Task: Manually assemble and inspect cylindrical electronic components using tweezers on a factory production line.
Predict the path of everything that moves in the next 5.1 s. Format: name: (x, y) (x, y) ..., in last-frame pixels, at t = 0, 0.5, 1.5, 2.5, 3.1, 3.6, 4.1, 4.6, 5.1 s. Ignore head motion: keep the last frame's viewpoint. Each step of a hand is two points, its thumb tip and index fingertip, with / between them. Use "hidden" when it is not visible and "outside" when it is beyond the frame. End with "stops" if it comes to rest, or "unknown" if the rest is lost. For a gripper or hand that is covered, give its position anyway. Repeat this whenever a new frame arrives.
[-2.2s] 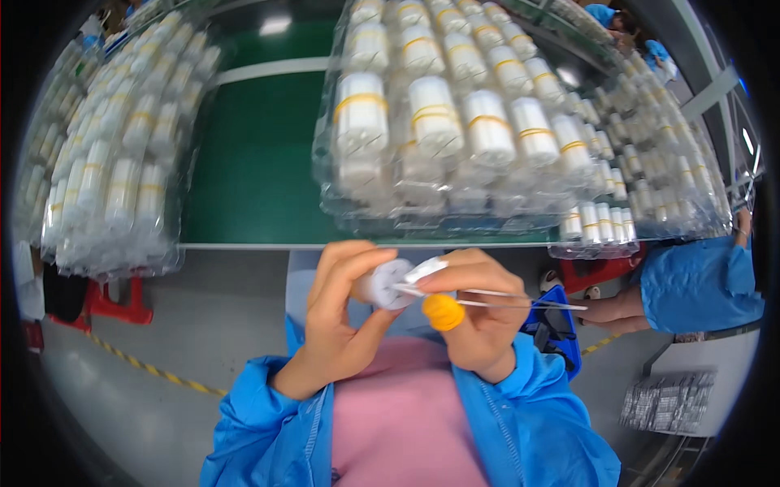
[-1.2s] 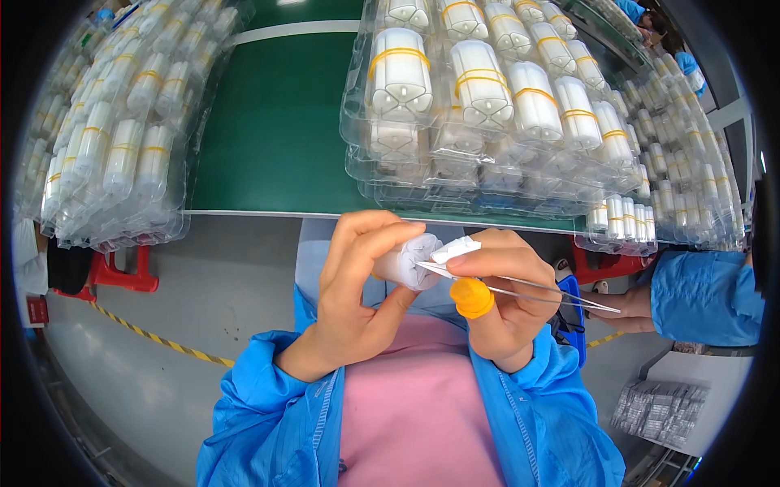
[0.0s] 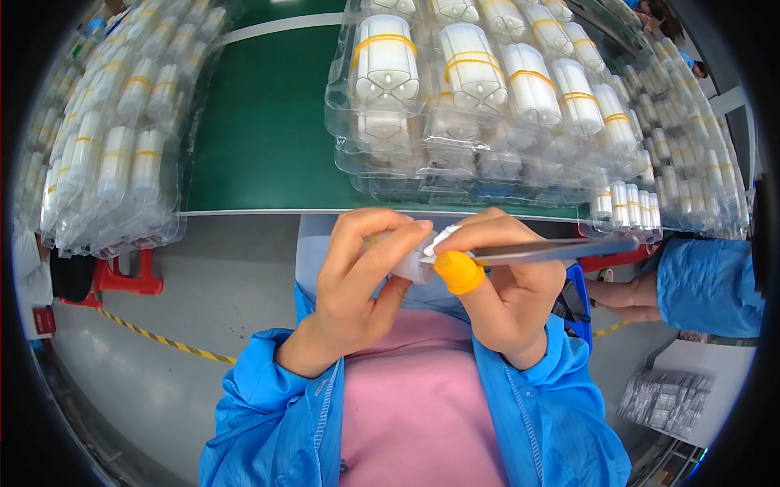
metal tweezers with white tips: (530, 252) (529, 264) (525, 260) (529, 247) (502, 261) (523, 264) (540, 272) (529, 281) (525, 274)
small white folded wipe: (441, 239) (463, 230) (459, 225) (460, 223) (440, 234) (465, 226) (474, 236) (456, 244) (451, 242)
left hand: (406, 268)/(427, 225) (424, 283)/(422, 225) unknown
right hand: (440, 264)/(443, 245) (453, 270)/(462, 241) (451, 260)/(458, 233) (458, 255)/(461, 231) (437, 264)/(436, 246) (456, 264)/(457, 241) (466, 276)/(471, 247) (442, 286)/(453, 260) (443, 279)/(451, 255)

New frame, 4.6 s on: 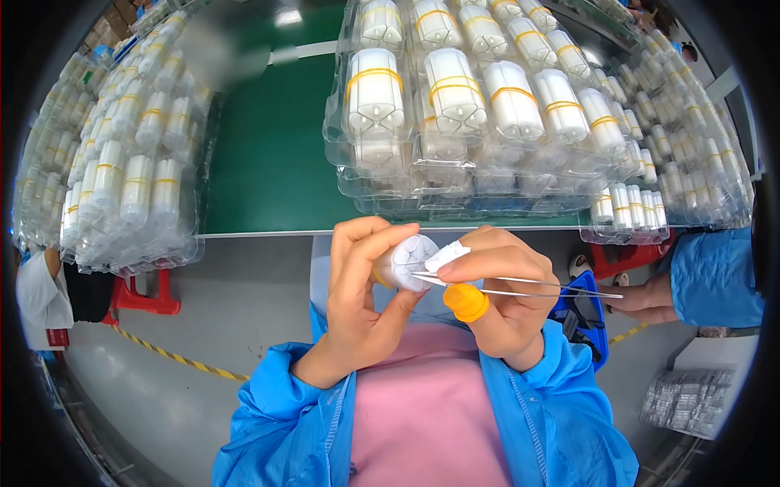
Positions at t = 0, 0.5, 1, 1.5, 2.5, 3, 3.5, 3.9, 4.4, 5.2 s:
metal tweezers with white tips: (518, 287) (515, 280) (514, 279) (515, 282) (522, 280) (521, 268) (522, 268) (518, 265) (522, 267) (520, 282)
small white folded wipe: (447, 256) (444, 255) (445, 254) (447, 254) (451, 251) (452, 243) (452, 242) (438, 242) (446, 244) (453, 253)
left hand: (425, 286)/(413, 229) (425, 287)/(416, 229) (425, 287)/(416, 229) (426, 288)/(417, 230) (427, 298)/(425, 236) (430, 300)/(428, 238) (430, 300)/(428, 238) (422, 293)/(425, 237) (429, 302)/(427, 238) (429, 293)/(424, 234)
right hand: (437, 295)/(444, 271) (438, 289)/(443, 266) (438, 288)/(443, 265) (440, 288)/(446, 266) (445, 291)/(448, 267) (448, 273)/(451, 255) (450, 272)/(452, 252) (440, 267)/(437, 251) (448, 274)/(444, 253) (447, 288)/(452, 262)

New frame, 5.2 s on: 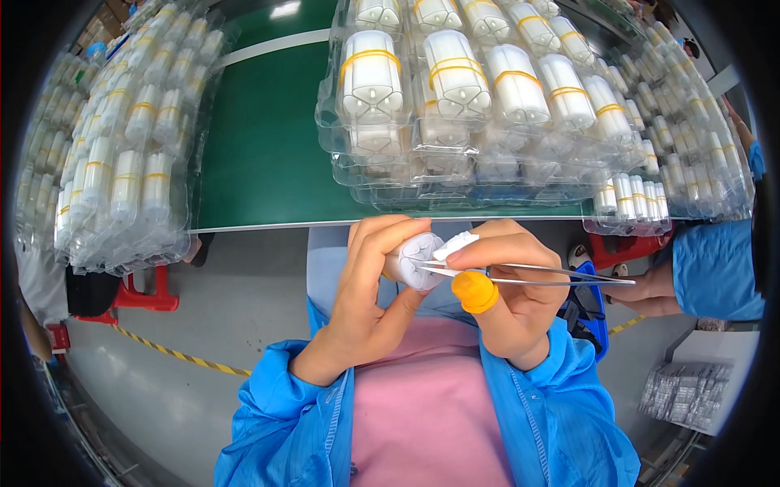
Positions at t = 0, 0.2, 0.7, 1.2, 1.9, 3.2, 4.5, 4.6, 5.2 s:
metal tweezers with white tips: (526, 275) (525, 275) (521, 270) (521, 277) (518, 287) (534, 267) (538, 263) (538, 264) (528, 263)
small white folded wipe: (456, 245) (451, 243) (446, 241) (447, 242) (432, 242) (457, 245) (464, 234) (463, 235) (441, 228)
left hand: (430, 286)/(424, 225) (431, 286)/(425, 227) (425, 280)/(422, 222) (427, 280)/(421, 219) (406, 275)/(420, 217) (426, 289)/(434, 227) (434, 296)/(436, 230) (434, 296)/(436, 231) (421, 278)/(428, 224)
right hand: (451, 282)/(456, 254) (446, 283)/(448, 255) (440, 276)/(445, 252) (439, 280)/(445, 255) (430, 280)/(431, 257) (453, 285)/(455, 261) (460, 268)/(464, 246) (459, 269)/(463, 247) (446, 265)/(445, 243)

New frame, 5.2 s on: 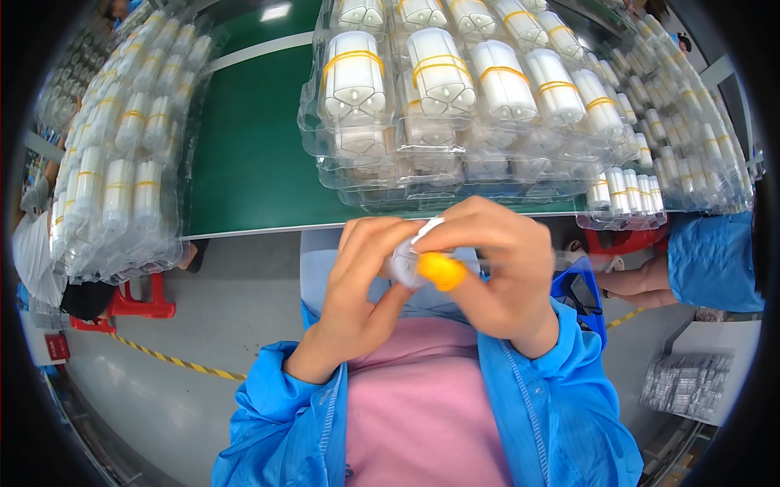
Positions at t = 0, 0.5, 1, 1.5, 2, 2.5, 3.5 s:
white cylindrical component bundle with yellow band: (407, 263) (409, 266) (409, 264) (394, 272) (410, 264) stops
metal tweezers with white tips: (518, 262) (526, 301) (513, 302) (512, 275) (512, 273) (513, 278) (508, 279)
small white folded wipe: (428, 229) (451, 256) (434, 252) (442, 244) (439, 244) stops
left hand: (411, 280)/(415, 225) (422, 297)/(423, 222) (420, 289)/(415, 219) (426, 294)/(390, 238) (421, 287)/(413, 227) (420, 283)/(412, 226) (413, 277)/(405, 222)
right hand: (434, 266)/(432, 244) (438, 304)/(442, 277) (424, 299)/(427, 272) (433, 289)/(438, 258) (432, 282)/(437, 254) (430, 283)/(436, 262) (422, 286)/(431, 262)

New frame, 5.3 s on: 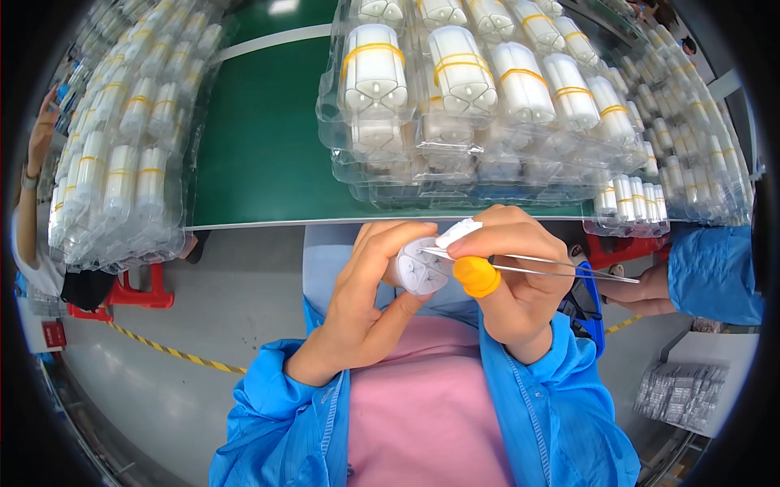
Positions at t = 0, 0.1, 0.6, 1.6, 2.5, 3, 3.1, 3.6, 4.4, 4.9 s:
white cylindrical component bundle with yellow band: (419, 265) (418, 260) (321, 207) (328, 194) (317, 256) (313, 267) (303, 272) (302, 286) (261, 39) (302, 10)
metal tweezers with white tips: (530, 265) (531, 263) (584, 253) (589, 220) (588, 255) (610, 251) (604, 250) (605, 258) (611, 274) (619, 291)
small white folded wipe: (458, 233) (455, 226) (578, 224) (576, 200) hidden hidden hidden hidden hidden hidden
stack of clear trays of white cylinders: (475, 82) (475, 82) (475, 82) (523, 55) (503, 87) (487, 95) (485, 94) (473, 100) (464, 99) (471, 129)
left hand: (429, 292)/(428, 229) (427, 289)/(426, 227) (333, 219)/(324, 173) (304, 196)/(341, 151) (289, 262)/(322, 222) (294, 268)/(321, 224) (285, 276)/(307, 228) (291, 294)/(309, 245) (268, 14)/(268, 22) outside
right hand: (452, 268)/(456, 245) (451, 260)/(451, 238) (566, 241)/(560, 239) (598, 218)/(586, 214) (587, 254)/(573, 255) (612, 248)/(599, 244) (607, 244)/(596, 241) (608, 254)/(599, 249) (614, 267)/(604, 258) (621, 278)/(610, 268)

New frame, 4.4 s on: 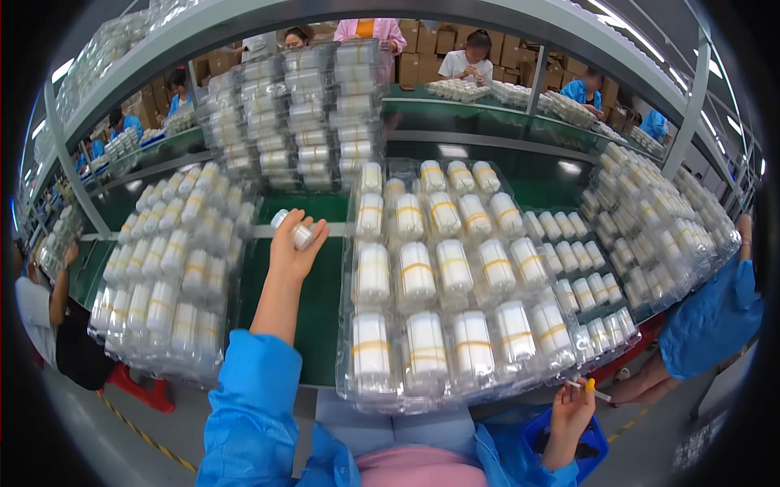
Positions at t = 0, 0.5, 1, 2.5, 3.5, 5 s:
white cylindrical component bundle with yellow band: (294, 229) (321, 195) (343, 185) (288, 429) (388, 448) (405, 456)
metal tweezers with white tips: (590, 391) (600, 401) hidden outside (458, 454) (463, 453)
small white folded wipe: hidden hidden hidden (493, 458) (422, 434) (422, 440)
stack of clear trays of white cylinders: (451, 282) (459, 306) (459, 309) (452, 313) stops
tall stack of clear trays of white cylinders: (295, 117) (314, 110) (332, 114) (450, 189) hidden hidden
left hand: (300, 212)/(298, 211) (314, 177)/(327, 177) (339, 169)/(346, 168) (315, 425)/(294, 393) (401, 460)/(389, 427) (415, 473)/(416, 429)
right hand: (592, 385)/(582, 381) (601, 390)/(589, 386) (590, 381)/(582, 371) outside/(478, 485) (416, 466)/(416, 444) (422, 464)/(416, 453)

